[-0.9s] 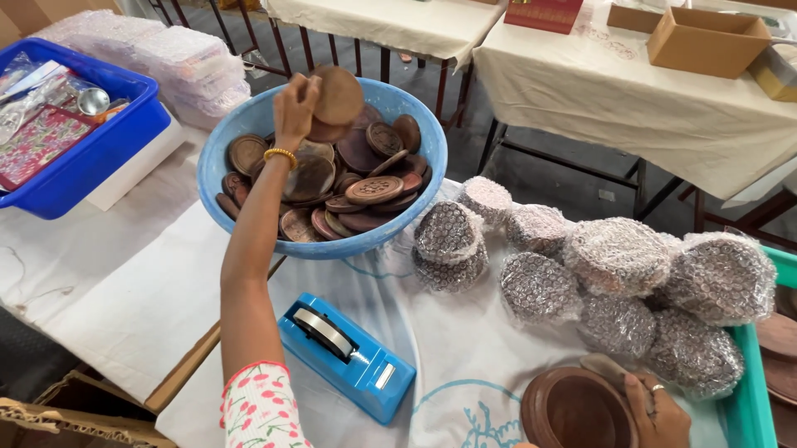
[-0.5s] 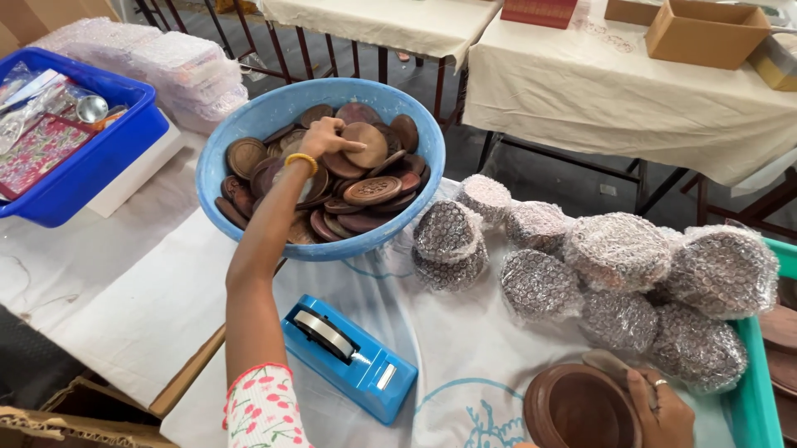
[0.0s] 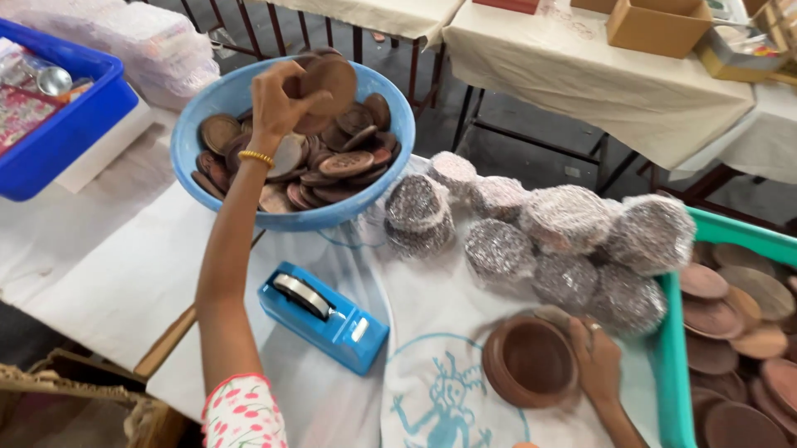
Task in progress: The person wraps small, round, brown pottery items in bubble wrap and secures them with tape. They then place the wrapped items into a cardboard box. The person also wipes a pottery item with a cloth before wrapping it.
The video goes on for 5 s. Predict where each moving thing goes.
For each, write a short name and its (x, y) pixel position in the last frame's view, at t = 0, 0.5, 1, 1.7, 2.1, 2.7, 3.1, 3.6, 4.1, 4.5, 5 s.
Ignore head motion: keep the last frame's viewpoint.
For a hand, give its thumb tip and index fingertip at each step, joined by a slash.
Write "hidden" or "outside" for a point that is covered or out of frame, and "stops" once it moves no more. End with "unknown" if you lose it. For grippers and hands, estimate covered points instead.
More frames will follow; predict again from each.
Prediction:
round brown clay lid: (327, 86) (370, 176) (319, 152) (585, 308) (553, 279) (567, 292) (604, 327) (597, 322) (600, 300) (591, 300) (569, 288)
small brownish wiping cloth: (557, 320) (570, 315) (567, 312) (602, 316) (567, 273) (581, 300) (640, 338) (622, 335) (626, 306) (617, 325) (587, 316)
reddish rimmed clay lid: (311, 113) (359, 218) (340, 191) (356, 228) stops
left hand: (328, 93)/(303, 75) (370, 190)/(355, 164) (321, 144)/(299, 150) (598, 274)/(644, 278) (550, 245)/(579, 243) (569, 257)/(596, 249) (627, 306)/(639, 292) (600, 291)/(648, 312) (579, 276)/(619, 267) (578, 261)/(648, 290) (539, 257)/(590, 253)
right hand: (576, 323)/(576, 321) (587, 316)/(584, 317) (580, 311)/(579, 312) (598, 321)/(607, 316) (565, 308)/(567, 284) (570, 324)/(579, 286) (636, 331)/(637, 294) (613, 336)/(618, 290) (632, 324)/(644, 283) (611, 348)/(608, 297) (600, 338)/(594, 291)

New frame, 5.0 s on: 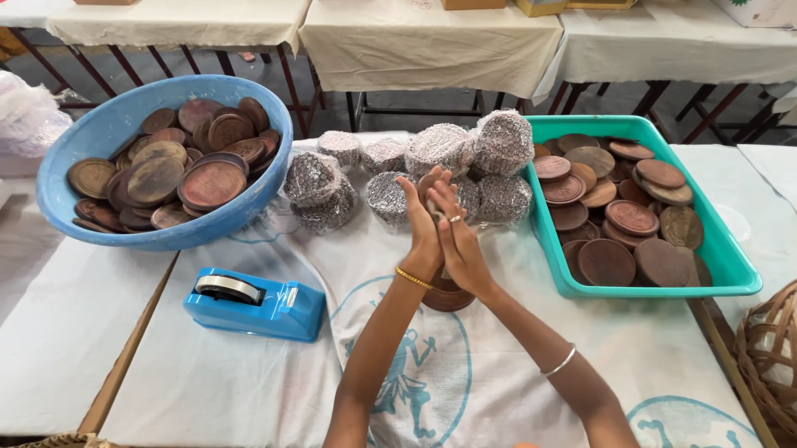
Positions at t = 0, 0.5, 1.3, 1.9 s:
round brown clay lid: (431, 199) (462, 215) (455, 213) (449, 200)
small brownish wiping cloth: (437, 207) (473, 193) (459, 196) (467, 181)
left hand: (397, 181)/(439, 168) (450, 180)/(481, 186) (438, 181)/(469, 178) (426, 171)/(459, 163)
right hand: (447, 217)/(439, 188) (477, 194)/(471, 174) (472, 188)/(464, 167) (475, 195)/(467, 166)

